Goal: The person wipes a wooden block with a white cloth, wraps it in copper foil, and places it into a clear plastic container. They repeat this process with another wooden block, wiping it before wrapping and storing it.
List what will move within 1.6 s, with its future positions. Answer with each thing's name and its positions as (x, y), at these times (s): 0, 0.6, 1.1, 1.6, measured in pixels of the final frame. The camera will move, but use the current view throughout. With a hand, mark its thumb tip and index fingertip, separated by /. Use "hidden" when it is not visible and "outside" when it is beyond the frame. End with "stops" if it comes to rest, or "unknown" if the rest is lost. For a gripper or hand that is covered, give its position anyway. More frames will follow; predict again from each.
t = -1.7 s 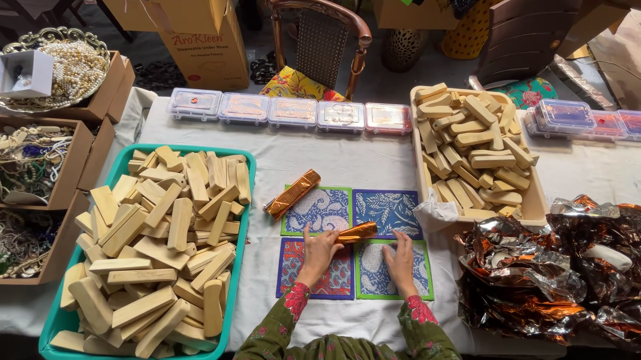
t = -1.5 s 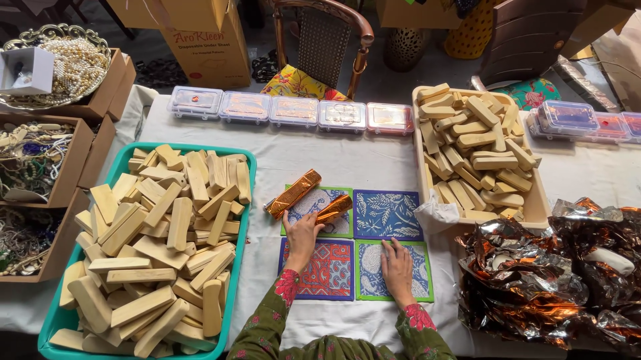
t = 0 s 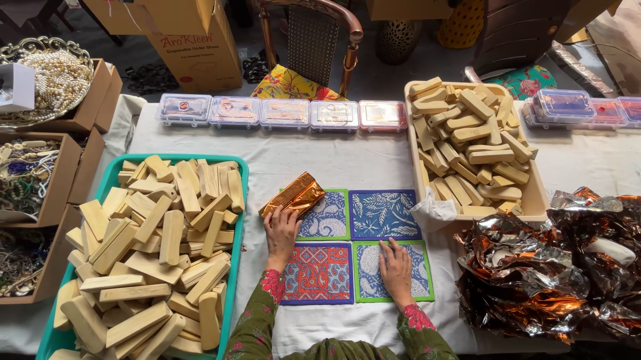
left hand: (301, 222)/(296, 209) (307, 237)/(292, 217) stops
right hand: (380, 255)/(383, 240) (341, 199)/(337, 194) (322, 186)/(318, 186) (330, 185)/(338, 177)

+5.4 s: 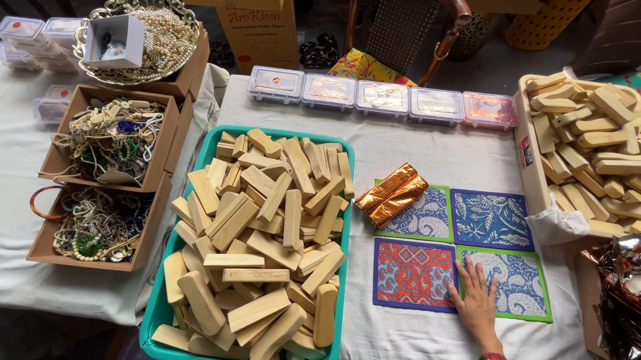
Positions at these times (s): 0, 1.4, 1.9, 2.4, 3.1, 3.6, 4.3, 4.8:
clear plastic hinged container: hidden hidden hidden (364, 330) (450, 248) (454, 239) stops
white cloth: (556, 222) (556, 222) (556, 222) (556, 222) (556, 222) (556, 222) (544, 206) (447, 239)
right hand: (448, 285)/(458, 260) (442, 285)/(453, 261) (441, 287)/(453, 260) (456, 296)/(453, 274) (480, 277)/(477, 259) (506, 246)/(536, 227) (550, 218)/(553, 206) (462, 258)/(456, 245)

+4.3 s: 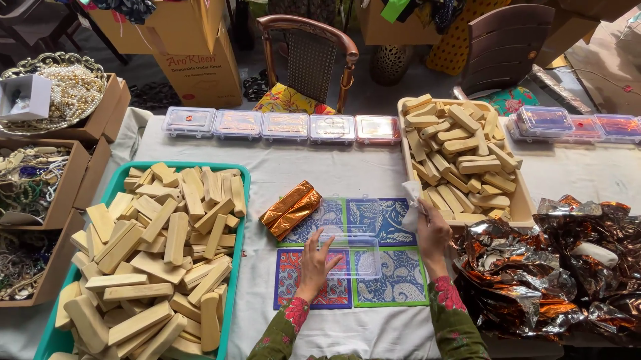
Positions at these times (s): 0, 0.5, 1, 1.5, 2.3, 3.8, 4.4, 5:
white cloth: (414, 203) (349, 242) (331, 246) (358, 259) (337, 243) (334, 243) (345, 257) (330, 255)
left hand: (341, 260)/(336, 237) (347, 271)/(321, 241) stops
right hand: (419, 213)/(419, 202) (362, 257)/(356, 246) (337, 253)/(329, 248) (366, 259)/(364, 261) (345, 250)/(343, 238) (329, 256)/(323, 252) (357, 252)/(359, 245) (332, 255)/(330, 249)

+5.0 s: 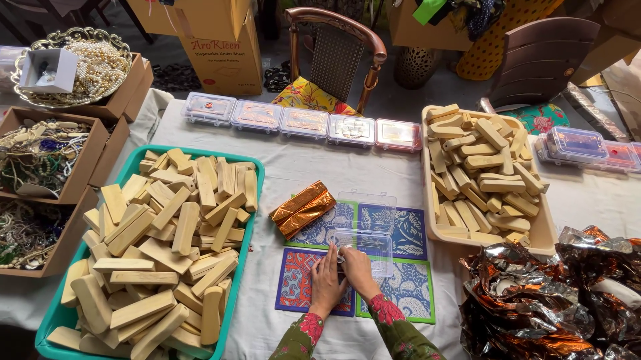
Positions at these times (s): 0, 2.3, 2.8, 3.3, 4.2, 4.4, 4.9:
copper foil-wrapped block: (307, 215) (307, 215) (307, 215) (312, 210) (335, 237) (359, 246) (363, 246)
white cloth: (340, 259) (448, 238) stops
left hand: (349, 276)/(332, 246) (354, 273)/(332, 244) (332, 250)/(328, 236) (312, 224)/(305, 207) (331, 244)/(318, 235) (350, 250)/(337, 239) (362, 253)/(358, 238)
right hand: (343, 260)/(341, 254) outside (359, 262)/(358, 251) (357, 264)/(357, 249) (363, 250)/(360, 247) (375, 245)/(360, 249) (378, 247)/(374, 247)

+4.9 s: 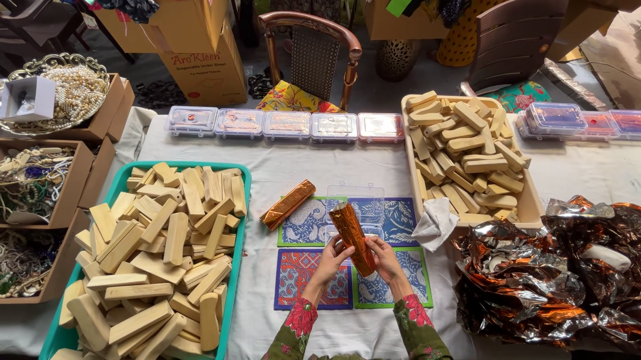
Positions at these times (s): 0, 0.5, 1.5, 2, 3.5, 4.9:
copper foil-wrapped block: (353, 240) (354, 243) (349, 256) (347, 256) (343, 257) hidden
copper foil-wrapped block: (287, 204) (287, 204) (287, 204) (287, 204) (288, 204) (341, 230)
left hand: (352, 247)/(348, 233) (341, 266)/(324, 244) (343, 265)/(338, 248) (344, 265)/(339, 248) (299, 224)/(287, 209) (342, 242)/(342, 229)
right hand: (369, 239)/(364, 239) (366, 237)/(365, 235) (359, 242)/(359, 239) (369, 251)/(366, 246) (352, 269)/(351, 245) (354, 238)/(347, 233)

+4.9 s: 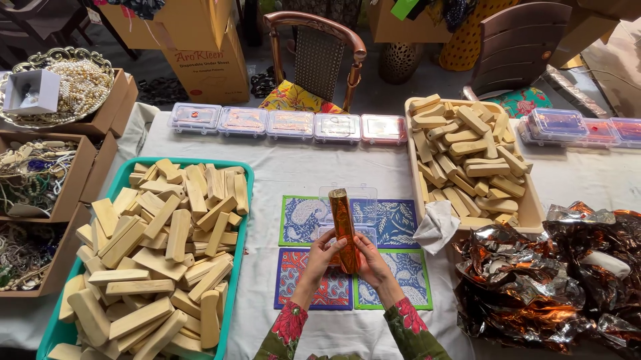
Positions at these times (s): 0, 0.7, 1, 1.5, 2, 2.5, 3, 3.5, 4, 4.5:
copper foil-wrapped block: (344, 230) (358, 238) (348, 240) stops
left hand: (344, 242)/(344, 229) (333, 255)/(324, 235) (330, 253)/(310, 225) (330, 251)/(332, 234) (332, 252)/(329, 231) (326, 247)/(329, 232) (319, 236)/(325, 223) (324, 234)/(315, 230) (339, 257)/(322, 228) (330, 249)/(316, 231)
right hand: (356, 239)/(349, 233) (371, 244)/(371, 235) (360, 243)/(362, 231) (354, 243)/(356, 232) (364, 236)/(365, 227) (370, 240)/(365, 229) (371, 243)/(370, 226) (377, 235)/(378, 219) (376, 235)/(378, 215) (377, 237)/(375, 232)

